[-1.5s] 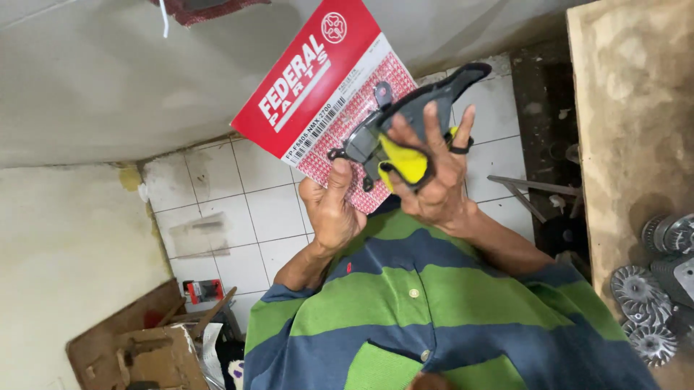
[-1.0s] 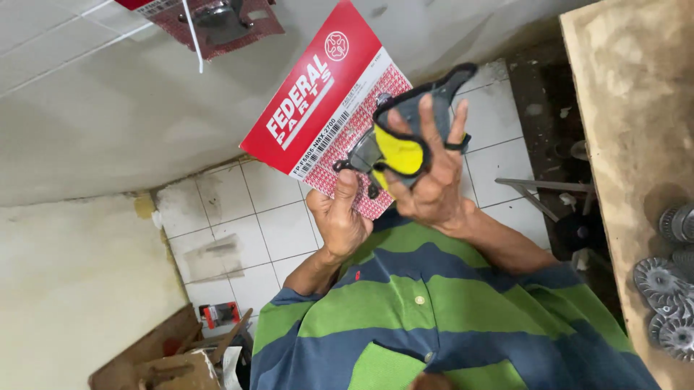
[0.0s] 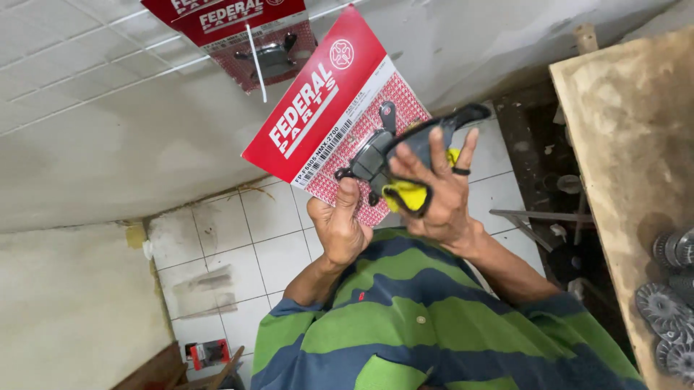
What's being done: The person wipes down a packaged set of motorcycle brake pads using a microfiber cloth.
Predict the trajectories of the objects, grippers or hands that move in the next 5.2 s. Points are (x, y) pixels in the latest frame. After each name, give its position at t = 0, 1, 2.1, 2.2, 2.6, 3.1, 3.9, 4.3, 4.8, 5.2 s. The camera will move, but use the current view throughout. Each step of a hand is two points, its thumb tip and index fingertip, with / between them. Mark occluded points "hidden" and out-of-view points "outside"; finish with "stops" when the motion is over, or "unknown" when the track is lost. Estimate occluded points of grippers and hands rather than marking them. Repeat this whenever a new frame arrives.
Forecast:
red Federal Parts brake pad package: (338, 121) (395, 60) (429, 38) (426, 37) (398, 42) (386, 51) (415, 55) (399, 56) (388, 61) (389, 63)
yellow and gray microfiber cloth: (425, 160) (484, 101) (480, 83) (473, 89) (472, 74) (487, 79) (465, 91) (487, 77) (491, 82) (527, 67)
left hand: (346, 179)/(356, 161) (404, 128)/(409, 114) (420, 117)/(430, 107) (421, 115)/(432, 105) (400, 116)/(409, 103) (393, 117)/(396, 95) (414, 127)/(423, 120) (404, 128)/(412, 120) (403, 127)/(404, 106) (397, 130)/(395, 109)
right hand: (384, 199)/(383, 169) (452, 132)/(450, 101) (435, 103)/(449, 65) (436, 99)/(438, 74) (437, 115)/(423, 81) (453, 98)/(451, 61) (448, 115)/(433, 77) (433, 126)/(436, 85) (465, 104)/(467, 81) (515, 74)/(537, 43)

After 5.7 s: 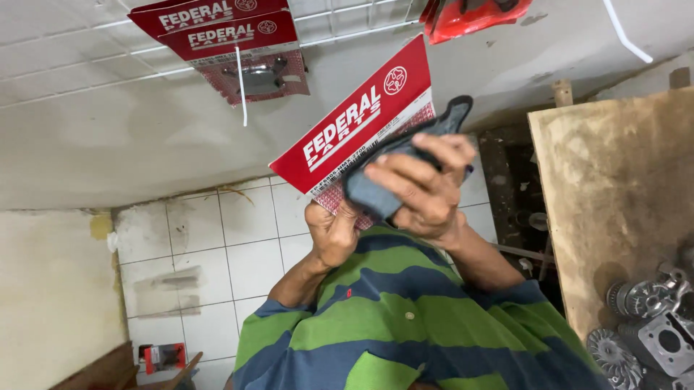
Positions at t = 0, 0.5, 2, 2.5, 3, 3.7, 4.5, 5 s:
red Federal Parts brake pad package: (359, 132) (327, 131) (311, 121) (315, 128) (298, 122) (312, 132) (308, 130) (310, 119)
yellow and gray microfiber cloth: (403, 165) (412, 161) (446, 164) (414, 179) (441, 160) (404, 173) (414, 156) (384, 196)
left hand: (352, 196)/(363, 186) (333, 189)/(343, 171) (317, 185)/(315, 156) (335, 180)/(322, 150) (319, 176)/(310, 149) (331, 179)/(320, 158) (331, 184)/(318, 155) (329, 174)/(321, 152)
right hand: (384, 193)/(366, 176) (395, 193)/(389, 163) (433, 160)/(448, 150) (391, 173)/(395, 151) (474, 140)/(453, 129) (386, 178)/(383, 169) (399, 163)/(392, 156) (375, 188)/(376, 191)

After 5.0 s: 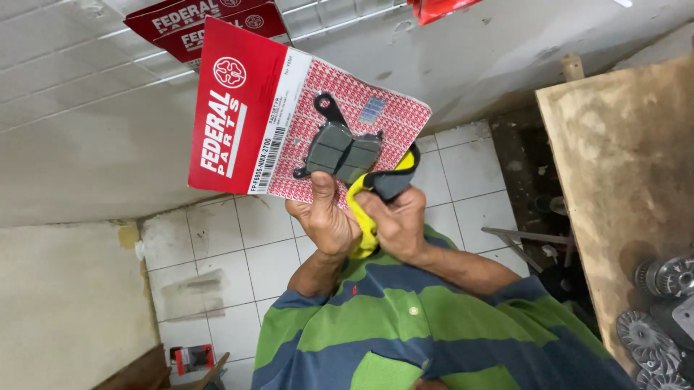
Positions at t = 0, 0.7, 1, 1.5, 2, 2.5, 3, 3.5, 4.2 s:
red Federal Parts brake pad package: (298, 121) (334, 125) (343, 124) (332, 135) (336, 131) (344, 130) (325, 121) (322, 128) (339, 135)
yellow and gray microfiber cloth: (382, 193) (424, 141) (424, 152) (428, 141) (420, 159) (424, 152) (412, 151) (414, 148) (415, 165)
left hand: (321, 174)/(313, 153) (344, 183)/(340, 164) (343, 184)/(343, 171) (347, 191)/(343, 173) (338, 186)/(339, 175) (349, 186)/(346, 175) (339, 177)/(336, 153) (336, 182)/(331, 154) (345, 186)/(344, 169)
right hand: (371, 185)/(373, 188) (406, 160)/(406, 144) (413, 171)/(408, 158) (411, 141)/(404, 140) (406, 177)/(403, 165) (416, 170)/(405, 162) (404, 176)/(404, 152) (411, 156)/(405, 147) (398, 171)/(401, 161)

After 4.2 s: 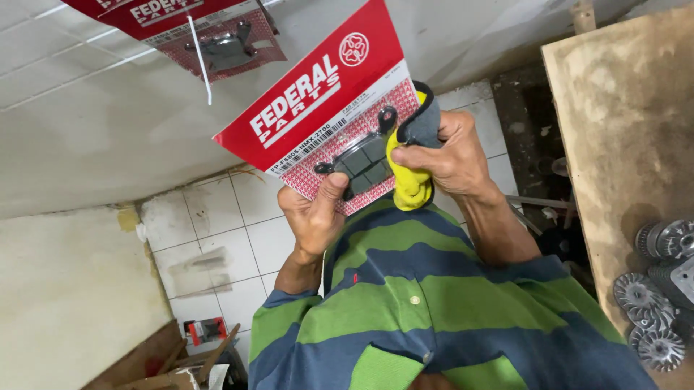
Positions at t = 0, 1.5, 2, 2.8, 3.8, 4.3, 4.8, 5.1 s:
red Federal Parts brake pad package: (327, 116) (320, 108) (349, 123) (357, 129) (348, 114) (362, 118) (367, 120) (343, 109)
yellow and gray microfiber cloth: (414, 143) (428, 100) (422, 107) (435, 112) (412, 130) (396, 157) (389, 159) (389, 160)
left hand: (338, 173)/(337, 154) (341, 168)/(332, 134) (354, 178)/(360, 169) (350, 180)/(354, 173) (355, 177)/(358, 183) (372, 203)/(358, 182) (357, 182)/(363, 186) (340, 175)/(351, 157)
right hand: (397, 151)/(399, 139) (426, 124)/(426, 103) (399, 127)/(405, 117) (419, 140)/(419, 133) (405, 173)/(386, 141) (393, 185)/(371, 148) (382, 202)/(368, 147) (386, 202)/(373, 164)

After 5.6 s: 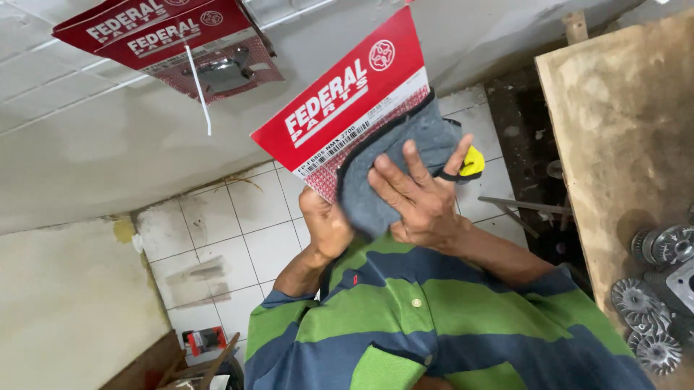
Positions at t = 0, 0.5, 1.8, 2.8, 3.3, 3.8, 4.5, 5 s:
red Federal Parts brake pad package: (351, 116) (375, 125) (328, 116) (337, 124) (320, 133) (356, 125) (369, 117) (373, 127)
yellow and gray microfiber cloth: (399, 160) (394, 155) (405, 115) (436, 125) (476, 87) (429, 132) (486, 156) (424, 139)
left hand: (351, 175)/(354, 175) (358, 197)/(369, 185) (350, 175)/(351, 159) (349, 182)/(347, 167) (336, 184)/(333, 168) (364, 177)/(364, 169) (361, 169)/(364, 159) (361, 181)/(367, 179)
right hand: (385, 202)/(379, 160) (414, 147)/(395, 152) (394, 141)/(397, 92) (421, 122)/(418, 124) (487, 96)/(480, 94) (418, 166)/(397, 136) (448, 183)/(446, 143) (391, 168)/(385, 147)

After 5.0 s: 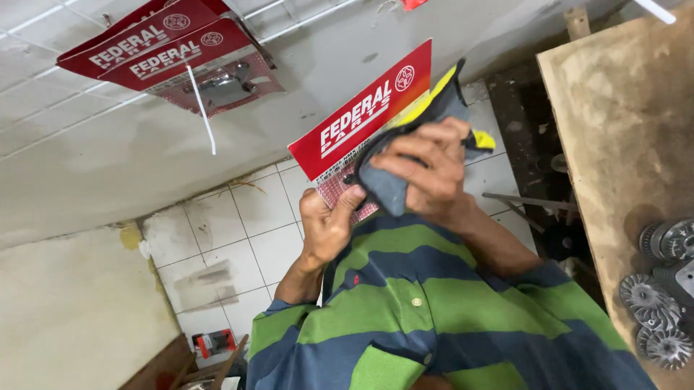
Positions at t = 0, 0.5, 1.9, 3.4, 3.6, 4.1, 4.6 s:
red Federal Parts brake pad package: (367, 130) (361, 127) (355, 134) (312, 114) (319, 113) (318, 116) (306, 120)
yellow and gray microfiber cloth: (418, 141) (401, 131) (419, 137) (413, 143) (500, 97) (440, 148) (423, 169)
left hand: (356, 184)/(363, 182) (366, 192)/(373, 183) (357, 189)/(356, 187) (333, 178)/(332, 149) (334, 177)/(332, 152) (339, 170)/(339, 155) (329, 178)/(320, 149)
right hand: (386, 171)/(378, 150) (381, 158)/(371, 146) (408, 132)/(411, 128) (430, 158)/(418, 149) (526, 123)/(485, 77) (386, 172)/(395, 149) (388, 179)/(401, 152)

